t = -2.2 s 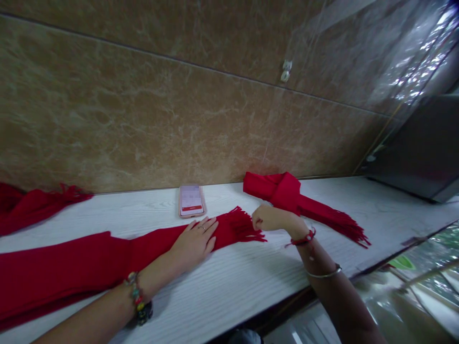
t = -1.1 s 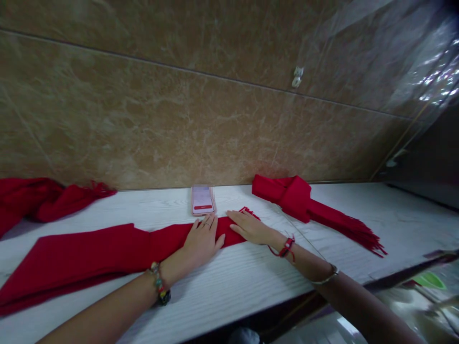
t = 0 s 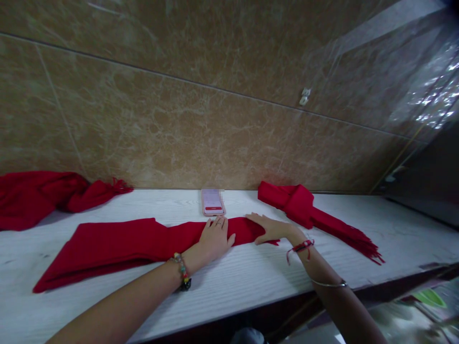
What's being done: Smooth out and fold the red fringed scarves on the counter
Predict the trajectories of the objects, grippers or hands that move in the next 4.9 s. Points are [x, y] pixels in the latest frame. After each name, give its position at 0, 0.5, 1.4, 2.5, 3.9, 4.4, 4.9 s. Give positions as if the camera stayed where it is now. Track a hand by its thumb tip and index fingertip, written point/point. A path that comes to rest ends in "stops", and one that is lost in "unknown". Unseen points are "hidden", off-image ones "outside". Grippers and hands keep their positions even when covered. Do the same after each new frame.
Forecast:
long folded red fringed scarf: [154, 240] [155, 240] [158, 244] [144, 246] [174, 236] stops
left hand: [233, 235]/[227, 220] [234, 235]/[228, 220] [72, 249]/[89, 236] outside [162, 245]/[170, 246] [163, 260]/[171, 257] [153, 250]/[164, 251]
right hand: [256, 243]/[246, 215] [259, 232]/[251, 207] [201, 248]/[194, 228] [228, 246]/[220, 229] [219, 239]/[213, 242] [216, 253]/[211, 249] [221, 241]/[212, 243]

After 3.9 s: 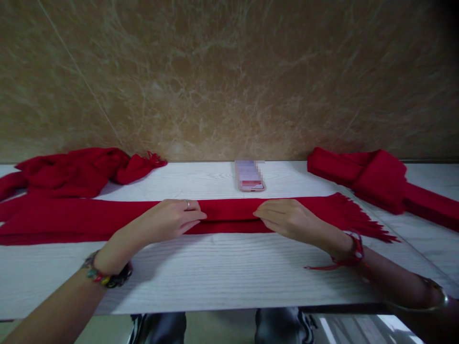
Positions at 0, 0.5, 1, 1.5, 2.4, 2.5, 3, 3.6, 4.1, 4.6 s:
long folded red fringed scarf: [209, 212] [213, 215] [210, 215] [208, 214] [204, 208] [203, 208] [208, 208] [197, 209] [205, 212] [199, 218]
left hand: [199, 221]/[207, 221] [201, 234]/[208, 232] [191, 224]/[201, 224] [186, 226]/[198, 229] [207, 232]/[220, 227] [206, 230]/[218, 225] [209, 225]/[213, 224] [212, 226]/[212, 226] [202, 222]/[205, 213] [187, 232]/[200, 215]
right hand: [264, 220]/[255, 221] [259, 234]/[252, 228] [265, 221]/[252, 221] [271, 223]/[255, 221] [267, 242]/[248, 224] [266, 248]/[246, 224] [265, 247]/[245, 224] [236, 231]/[237, 220] [239, 241]/[223, 226] [242, 244]/[223, 228]

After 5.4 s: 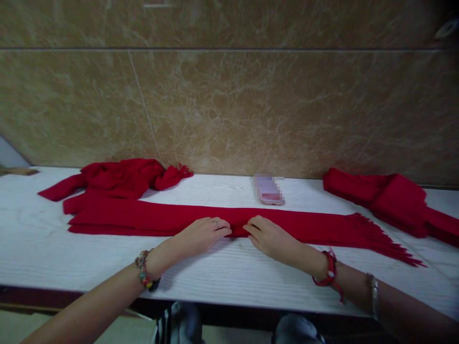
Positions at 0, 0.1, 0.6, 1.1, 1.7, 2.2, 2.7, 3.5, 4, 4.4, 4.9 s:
long folded red fringed scarf: [227, 218] [226, 217] [229, 222] [219, 218] [210, 218] [218, 216] [231, 217] [228, 217] stops
left hand: [223, 235]/[231, 233] [224, 234]/[229, 231] [221, 233]/[229, 218] [235, 227]/[239, 211] [241, 226]/[243, 210] [291, 232]/[296, 228] [298, 225]/[302, 225] [296, 224]/[309, 222] [298, 231]/[310, 229] [307, 241]/[319, 231] [298, 230]/[300, 216]
right hand: [250, 234]/[245, 233] [250, 235]/[247, 231] [246, 249]/[239, 223] [253, 231]/[251, 209] [336, 231]/[327, 222] [355, 237]/[337, 227] [362, 234]/[343, 227] [360, 229]/[340, 222] [363, 238]/[343, 231] [365, 238]/[344, 231] [314, 225]/[306, 209]

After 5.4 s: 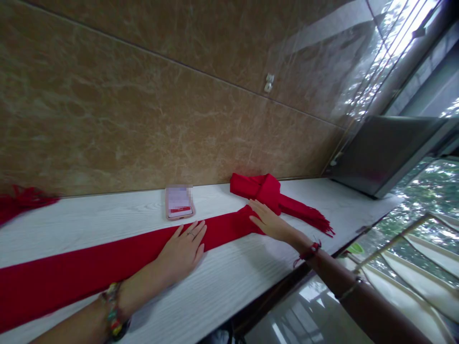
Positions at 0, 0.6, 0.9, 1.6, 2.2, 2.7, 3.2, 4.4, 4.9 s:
long folded red fringed scarf: [99, 269] [103, 267] [102, 268] [39, 291] [75, 282] [43, 291] [38, 297] [30, 299] [31, 303]
left hand: [203, 246]/[206, 228] [204, 246]/[208, 229] [204, 245]/[208, 229] [105, 289]/[114, 259] outside/[10, 295] outside outside outside outside
right hand: [248, 222]/[245, 207] [262, 231]/[247, 210] [255, 228]/[243, 204] [222, 229]/[218, 215] [118, 275]/[116, 252] [26, 332]/[23, 308] [44, 314]/[34, 311] [58, 311]/[13, 325] [55, 318]/[45, 327]

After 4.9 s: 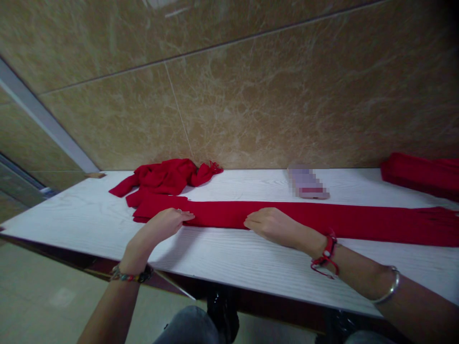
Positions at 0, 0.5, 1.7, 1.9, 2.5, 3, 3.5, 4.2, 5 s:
long folded red fringed scarf: [237, 215] [233, 215] [239, 208] [243, 207] [244, 211] [250, 210] stops
left hand: [179, 222]/[195, 219] [214, 221]/[217, 208] unknown
right hand: [251, 227]/[246, 229] [243, 241]/[231, 222] [405, 230]/[393, 215] [398, 219]/[386, 206] [419, 225]/[401, 208] [415, 228]/[393, 223] [431, 230]/[401, 222] [441, 234]/[415, 232] [426, 237]/[407, 233]

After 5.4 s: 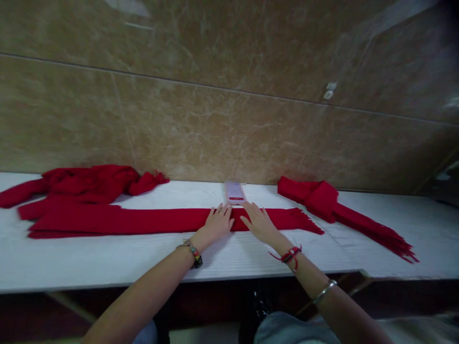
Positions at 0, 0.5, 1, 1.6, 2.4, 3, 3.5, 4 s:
long folded red fringed scarf: [183, 221] [174, 224] [161, 225] [164, 228] stops
left hand: [234, 220]/[232, 208] [188, 225]/[187, 213] [58, 222]/[54, 211] [34, 244]/[51, 227] [5, 236]/[19, 215] [27, 242]/[28, 218] [6, 236]/[6, 221] outside
right hand: [243, 217]/[242, 205] [236, 220]/[233, 210] [147, 234]/[149, 219] [157, 237]/[158, 222] stops

